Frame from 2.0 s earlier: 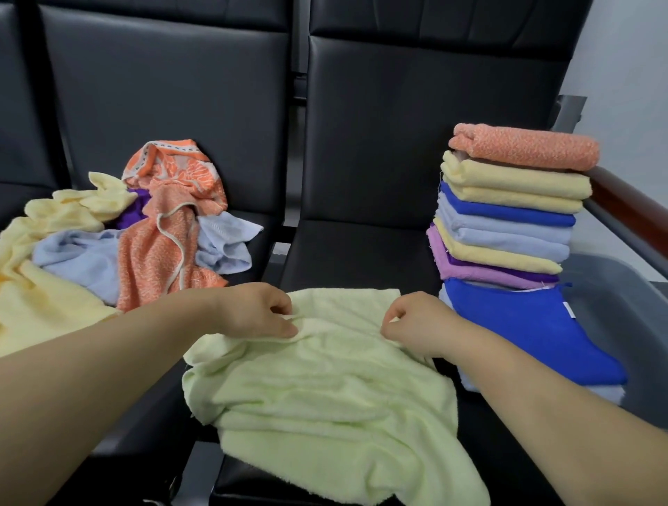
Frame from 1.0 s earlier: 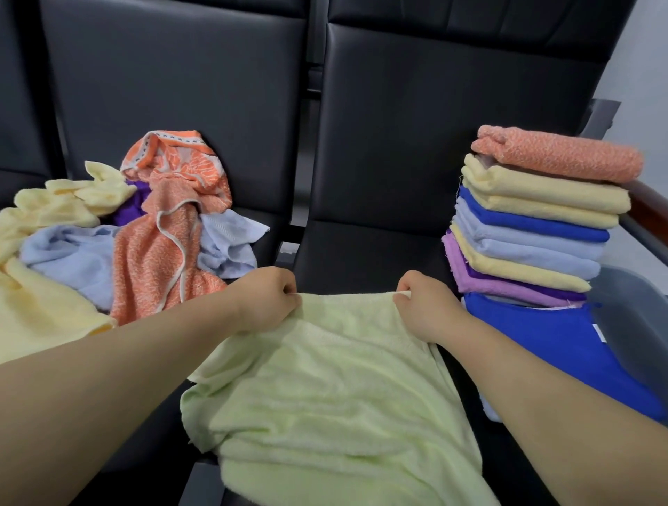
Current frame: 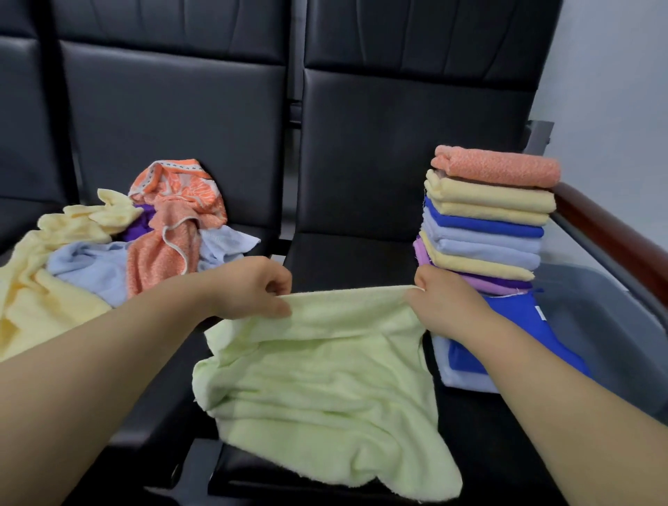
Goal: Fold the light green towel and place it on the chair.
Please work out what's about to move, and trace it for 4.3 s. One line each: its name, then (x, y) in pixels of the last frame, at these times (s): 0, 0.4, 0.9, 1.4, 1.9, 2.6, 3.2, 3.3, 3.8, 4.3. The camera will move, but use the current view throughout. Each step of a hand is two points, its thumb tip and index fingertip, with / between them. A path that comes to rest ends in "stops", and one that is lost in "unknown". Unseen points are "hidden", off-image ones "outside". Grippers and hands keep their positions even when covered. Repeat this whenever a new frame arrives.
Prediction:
light green towel: (329, 381) (334, 380) (331, 377) (332, 381) (328, 265) (335, 302) (321, 358) (320, 356) (318, 348) (319, 343)
left hand: (286, 308)/(273, 305) (270, 307)/(258, 311) (236, 277)/(227, 292) (233, 275)/(232, 274) (215, 152)/(218, 158) (217, 272)/(214, 284) (203, 291)/(206, 302) (203, 288)/(208, 300) (214, 278)/(217, 286) (222, 276)/(218, 284)
right hand: (415, 287)/(426, 295) (432, 295)/(442, 300) (427, 293)/(438, 301) (433, 299)/(435, 302) (435, 171)/(436, 163) (425, 284)/(426, 291) (422, 315)/(425, 322) (418, 306)/(424, 311) (398, 297)/(399, 300) (401, 294)/(406, 291)

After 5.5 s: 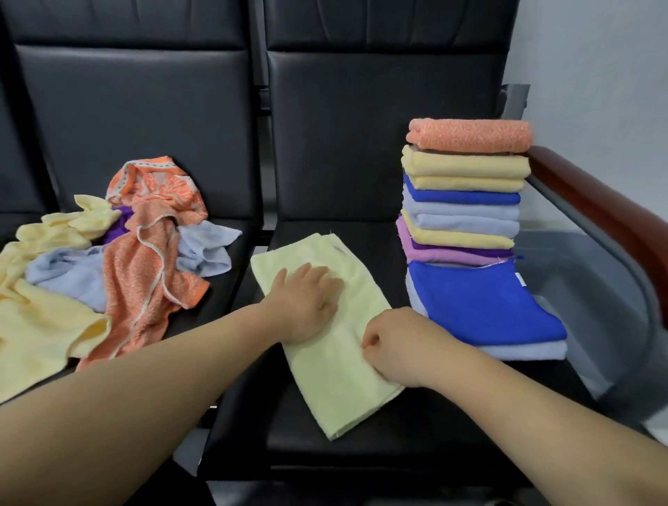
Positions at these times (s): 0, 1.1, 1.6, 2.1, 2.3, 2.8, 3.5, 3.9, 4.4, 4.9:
light green towel: (332, 329) (329, 325) (322, 320) (328, 323) (326, 324) (329, 320) (322, 343) (334, 329) (337, 318) (339, 285)
left hand: (334, 301)/(340, 279) (324, 293)/(323, 268) (309, 287)/(286, 281) (293, 333)/(300, 304) (283, 380)/(300, 348) (283, 343)/(295, 334) (231, 374)/(262, 344) (287, 282)/(283, 276) (299, 271)/(281, 276) (294, 246)/(285, 259)
right hand: (376, 343)/(379, 360) (363, 316)/(353, 311) (359, 312)/(348, 302) (352, 352)/(350, 333) (355, 359)/(342, 352) (307, 398)/(328, 362) (368, 350)/(354, 345) (387, 292)/(385, 285) (376, 287)/(396, 280) (376, 265)/(386, 269)

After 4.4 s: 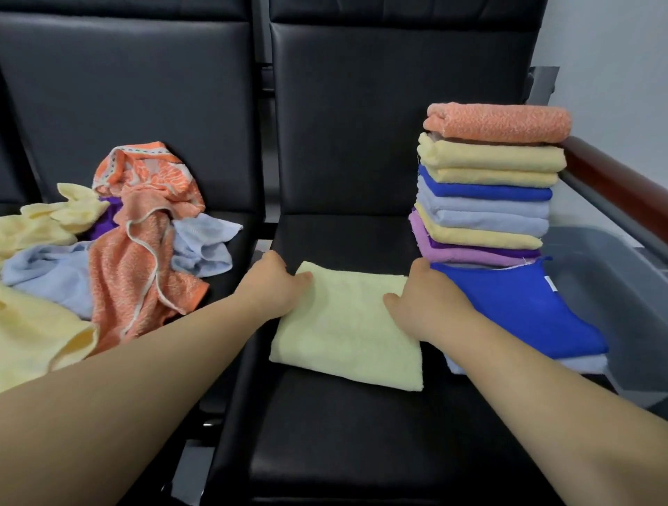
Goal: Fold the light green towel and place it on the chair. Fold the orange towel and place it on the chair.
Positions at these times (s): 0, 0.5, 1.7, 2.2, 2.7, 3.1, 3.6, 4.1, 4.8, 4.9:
light green towel: (351, 326) (356, 292) (566, 309) (530, 295) stops
orange towel with white trim: (144, 240) (144, 240) (144, 240) (144, 240) (130, 265) (141, 250) (240, 261) (326, 291) (311, 300) (310, 303)
left hand: (307, 272)/(287, 277) (305, 246)/(295, 261) (381, 275)/(350, 250) (111, 267)/(85, 242) (110, 278)/(105, 264) (149, 239)/(132, 221) (233, 230)/(254, 248) (368, 315)/(358, 315) (341, 269)/(344, 276) (336, 269)/(338, 273)
right hand: (393, 291)/(415, 284) (396, 268)/(404, 271) (448, 287)/(461, 255) (189, 294)/(199, 271) (173, 269)/(174, 274) (190, 166)/(181, 171) (274, 180)/(259, 183) (406, 221)/(398, 223) (366, 308)/(360, 284) (362, 315)/(361, 313)

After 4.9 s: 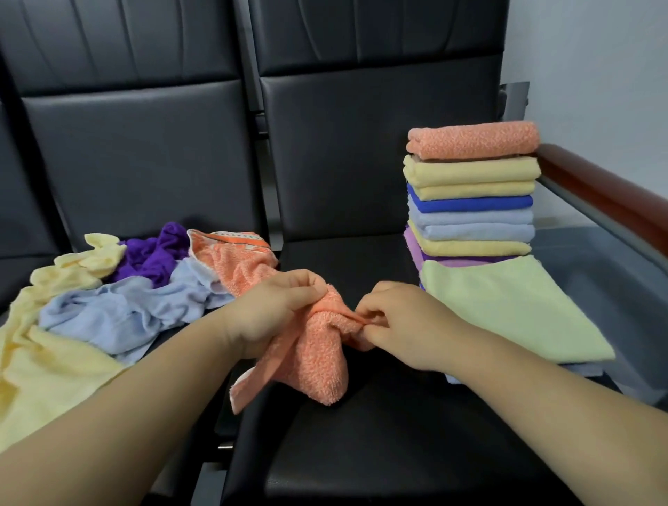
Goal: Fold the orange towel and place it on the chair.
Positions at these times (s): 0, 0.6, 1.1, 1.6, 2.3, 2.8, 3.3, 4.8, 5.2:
orange towel with white trim: (306, 323) (308, 327) (304, 330) (303, 324) (318, 306) (317, 309) (307, 267) (320, 233) (302, 212)
left hand: (327, 290)/(330, 293) (316, 302)/(315, 308) (305, 356)/(291, 341) (300, 346)/(280, 327) (289, 313)/(274, 308) (300, 353)/(293, 322) (282, 230)/(277, 212) (194, 18)/outside (193, 85)/(216, 82)
right hand: (355, 331)/(355, 329) (365, 341)/(374, 324) (359, 320)/(372, 314) (348, 331)/(353, 323) (348, 322)/(357, 312) (353, 317)/(369, 312) (357, 275)/(364, 261) (368, 186)/(371, 164) (357, 197)/(351, 166)

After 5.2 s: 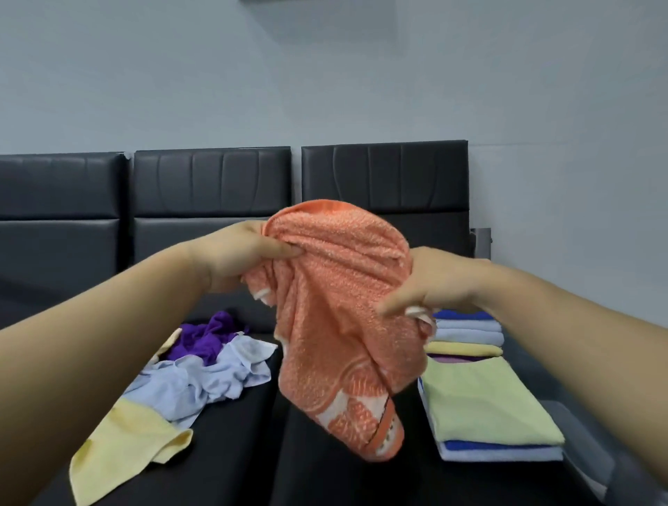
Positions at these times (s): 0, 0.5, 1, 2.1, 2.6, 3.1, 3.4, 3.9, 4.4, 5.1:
orange towel with white trim: (344, 318) (344, 314) (348, 336) (335, 438) (326, 473) (329, 478) (328, 476) (332, 481) (327, 476) (324, 458)
left hand: (303, 258)/(308, 252) (294, 287)/(292, 282) (285, 303)/(290, 296) (313, 392)/(297, 413) (302, 397)/(293, 415) (304, 416)/(301, 412) (305, 391)/(300, 396) (309, 391)/(306, 397) (308, 396)/(298, 392) (260, 398)/(248, 403)
right hand: (377, 314)/(372, 295) (378, 297)/(372, 283) (385, 304)/(385, 305) (358, 392)/(369, 403) (368, 425)/(383, 440) (380, 387)/(389, 398) (378, 396)/(378, 383) (397, 398)/(394, 400) (391, 393)/(390, 393) (404, 375)/(406, 380)

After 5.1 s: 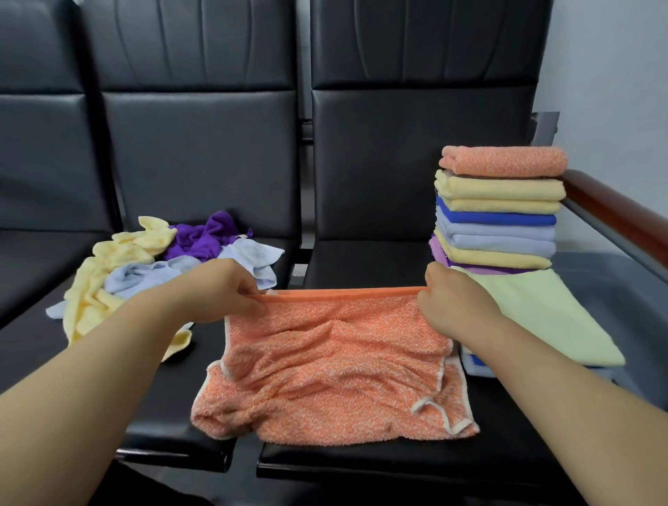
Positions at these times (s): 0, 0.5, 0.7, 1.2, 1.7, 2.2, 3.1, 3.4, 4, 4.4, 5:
orange towel with white trim: (334, 367) (333, 367) (333, 366) (334, 362) (325, 317) (339, 233) (337, 352) (342, 343) (347, 343) (350, 341) (372, 326)
left hand: (262, 304)/(248, 308) (260, 301)/(231, 303) (259, 297)/(232, 301) (250, 291)/(248, 294) (242, 238)/(242, 246) (222, 220)/(222, 228) (244, 284)/(240, 296) (263, 268)/(260, 279) (276, 282)/(266, 277) (334, 317)/(326, 314) (357, 321)/(369, 299)
right hand: (432, 285)/(435, 292) (427, 293)/(419, 302) (431, 294)/(422, 310) (432, 285)/(422, 290) (424, 248)/(425, 243) (453, 220)/(452, 238) (428, 298)/(442, 313) (433, 294)/(443, 309) (434, 302)/(439, 299) (387, 326)/(384, 329) (390, 355)/(390, 350)

